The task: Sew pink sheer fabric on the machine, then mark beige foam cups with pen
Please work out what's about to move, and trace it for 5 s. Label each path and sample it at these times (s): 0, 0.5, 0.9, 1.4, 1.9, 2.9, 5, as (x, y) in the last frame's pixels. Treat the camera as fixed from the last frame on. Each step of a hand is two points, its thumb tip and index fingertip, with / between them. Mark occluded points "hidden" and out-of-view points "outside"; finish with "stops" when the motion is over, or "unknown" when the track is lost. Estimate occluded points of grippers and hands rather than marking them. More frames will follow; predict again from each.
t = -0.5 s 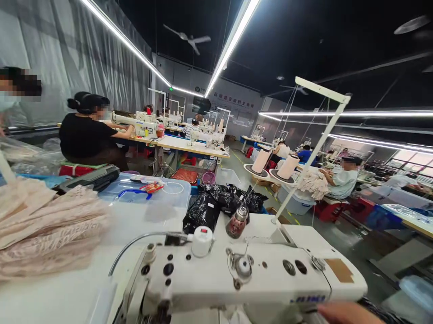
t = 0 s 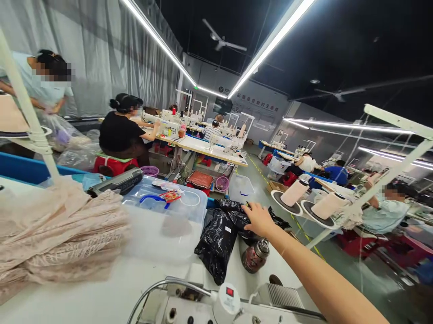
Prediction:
black plastic packet: (216, 241) (197, 246) (134, 320) outside outside outside hidden
right hand: (243, 232)/(237, 215) (218, 232)/(211, 218) outside outside outside outside unknown

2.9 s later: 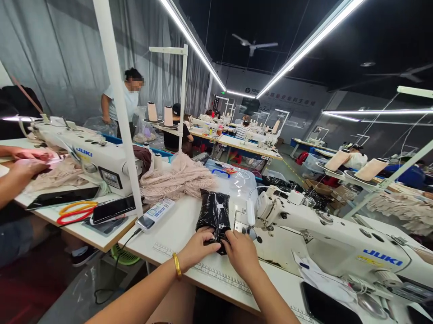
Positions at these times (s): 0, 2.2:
black plastic packet: (214, 216) (227, 233)
left hand: (221, 242)/(217, 248) (234, 297)/(237, 242)
right hand: (225, 238)/(224, 242) (236, 258)/(230, 250)

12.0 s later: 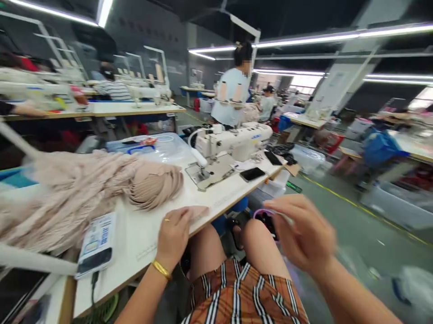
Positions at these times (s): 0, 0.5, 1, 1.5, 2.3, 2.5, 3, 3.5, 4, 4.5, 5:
beige foam cup: (196, 213) (188, 205) (173, 212) (173, 213) (172, 216) (172, 216) (172, 216) (172, 216) (172, 216) hidden hidden
beige foam cup: hidden hidden hidden hidden hidden (168, 198) (178, 199) (171, 214) (162, 233) (161, 227) (159, 223)
beige foam cup: hidden hidden hidden hidden (182, 195) (181, 198) (191, 204) (200, 205) (211, 189) (216, 185) (216, 185)
beige foam cup: hidden hidden hidden hidden hidden hidden hidden (179, 198) (179, 198) (179, 196) (187, 205)
left hand: (185, 219)/(193, 213) (177, 227)/(185, 223) (170, 229)/(177, 221) (173, 208)/(176, 208) (163, 210)/(169, 212) (164, 210)/(169, 214) (169, 215)/(173, 216) (175, 218)/(181, 218) (142, 236)/(138, 253) (143, 229)/(141, 242) (148, 227)/(146, 223)

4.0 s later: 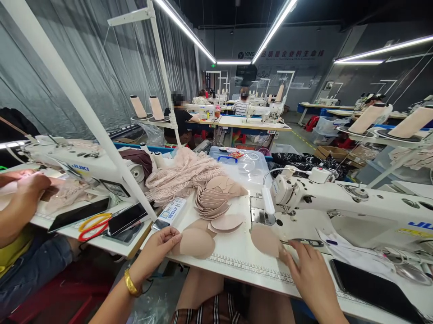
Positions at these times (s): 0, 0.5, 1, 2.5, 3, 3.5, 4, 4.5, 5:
beige foam cup: (197, 242) (199, 236) (201, 231) hidden hidden hidden hidden (198, 224) hidden
beige foam cup: (227, 223) (226, 221) (220, 246) (188, 233) (188, 233) (188, 233) (188, 233) (188, 233) hidden
beige foam cup: hidden hidden hidden hidden hidden hidden hidden (206, 259) (201, 240)
beige foam cup: hidden hidden hidden hidden hidden hidden hidden (245, 236) (275, 251)
left hand: (184, 233)/(180, 240) (188, 228)/(185, 234) (193, 228)/(195, 222) (193, 215)/(198, 214) (197, 217)/(200, 219) (195, 213)/(197, 218) (191, 213)/(193, 219) (187, 236)/(183, 239) (180, 231)/(185, 223)
right hand: (283, 250)/(283, 246) (238, 229)/(232, 233) (228, 236)/(227, 241) (231, 209)/(224, 209) (227, 208)/(221, 212) (227, 207)/(222, 211) (223, 212)/(216, 213) (262, 237)/(261, 240) (234, 228)/(228, 226)

